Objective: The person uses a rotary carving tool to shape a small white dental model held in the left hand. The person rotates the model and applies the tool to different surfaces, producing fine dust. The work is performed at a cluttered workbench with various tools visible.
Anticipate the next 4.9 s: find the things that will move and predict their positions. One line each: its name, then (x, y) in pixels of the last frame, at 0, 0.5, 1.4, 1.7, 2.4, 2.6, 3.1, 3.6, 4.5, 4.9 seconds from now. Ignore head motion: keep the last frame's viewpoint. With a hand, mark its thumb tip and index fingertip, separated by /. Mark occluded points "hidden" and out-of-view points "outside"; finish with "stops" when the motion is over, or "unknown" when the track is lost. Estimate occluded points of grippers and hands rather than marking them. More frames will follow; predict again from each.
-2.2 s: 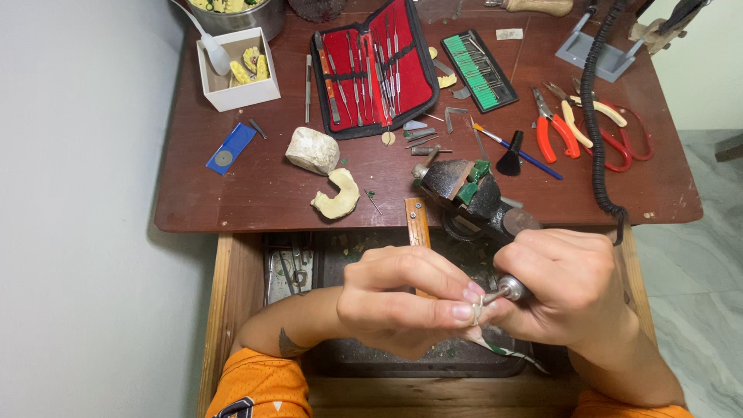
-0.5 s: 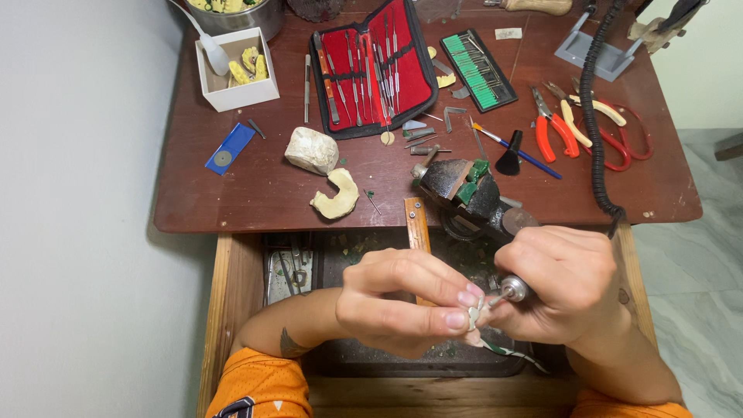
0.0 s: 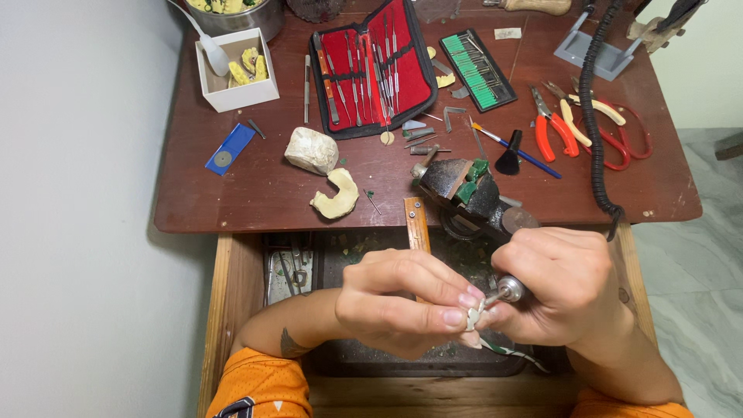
small white dental model: (474, 316) (473, 312) (473, 314) (473, 311) (467, 291) (474, 287) (480, 292) (472, 299) (469, 320) (470, 323)
metal rotary carving handpiece: (511, 289) (510, 289) (509, 289) (509, 288) (521, 288) (525, 287) (529, 291) (519, 296) (501, 303) (501, 304)
left hand: (483, 334)/(462, 323) (476, 328)/(459, 317) (482, 330)/(460, 320) (480, 328)/(459, 318) (461, 300)/(440, 264) (462, 292)/(458, 273) (461, 286)/(477, 270) (462, 295)/(480, 286) (456, 309)/(474, 304) (461, 319)/(475, 308)
right hand: (486, 319)/(506, 275) (485, 313)/(506, 278) (484, 314)/(505, 279) (483, 310)/(506, 278) (475, 298)/(512, 274) (470, 298)/(516, 275) (474, 290)/(516, 278) (461, 306)/(517, 288) (452, 321)/(505, 296) (451, 322)/(504, 298)

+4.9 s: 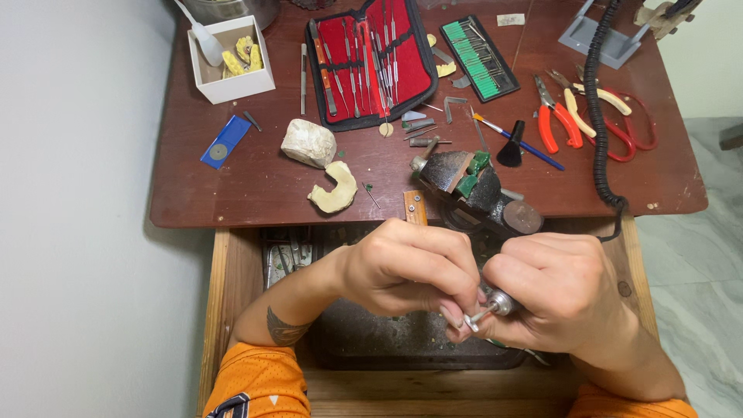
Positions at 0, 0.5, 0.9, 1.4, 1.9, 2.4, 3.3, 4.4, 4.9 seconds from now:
small white dental model: (470, 323) (471, 325) (470, 325) (471, 323) (471, 326) (470, 329) (480, 298) (477, 315) (475, 321)
metal rotary carving handpiece: (502, 302) (503, 306) (501, 307) (505, 308) (504, 309) (502, 309) (540, 301) (510, 295) (507, 301)
left hand: (460, 319)/(476, 307) (460, 320)/(476, 309) (460, 321)/(476, 310) (459, 317)/(474, 308) (460, 323)/(478, 312) (458, 324)/(477, 312) (461, 305)/(471, 287) (456, 308)/(466, 298) (455, 318)/(463, 308)
right hand: (450, 321)/(506, 296) (455, 320)/(502, 299) (454, 310)/(504, 300) (448, 322)/(506, 301) (449, 321)/(504, 299) (454, 318)/(505, 302) (479, 304)/(525, 281) (458, 329)/(507, 284) (458, 337)/(504, 288)

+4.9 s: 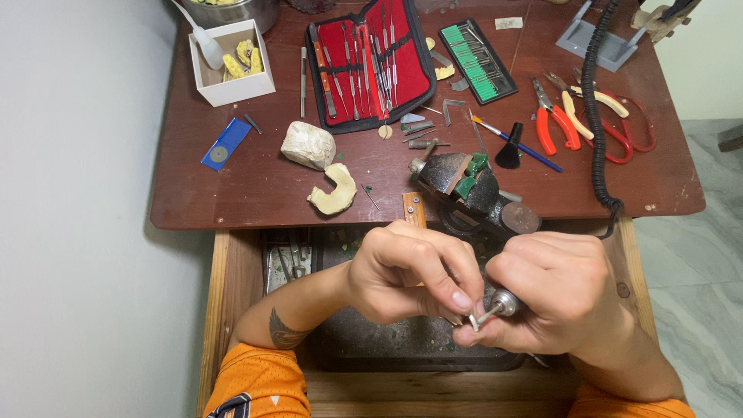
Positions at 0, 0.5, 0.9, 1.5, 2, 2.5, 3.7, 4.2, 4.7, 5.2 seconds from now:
small white dental model: (472, 322) (474, 320) (474, 321) (474, 317) (472, 316) (472, 318) (472, 316) (469, 313) (470, 311) (471, 299)
metal rotary carving handpiece: (505, 302) (505, 305) (504, 305) (505, 304) (504, 304) (504, 305) (514, 305) (515, 298) (512, 296) (516, 291)
left hand: (453, 318)/(461, 308) (456, 318)/(460, 308) (456, 320)/(459, 310) (456, 320)/(456, 307) (456, 319)/(457, 306) (455, 321)/(456, 308) (450, 311)/(456, 312) (447, 308)/(456, 315) (451, 321)/(458, 322) (459, 306)/(451, 287)
right hand: (456, 338)/(502, 289) (456, 338)/(504, 292) (455, 338)/(505, 295) (457, 334)/(501, 296) (456, 333)/(500, 293) (457, 338)/(503, 295) (463, 327)/(506, 291) (464, 323)/(506, 283) (466, 317)/(510, 280) (466, 310)/(510, 277)

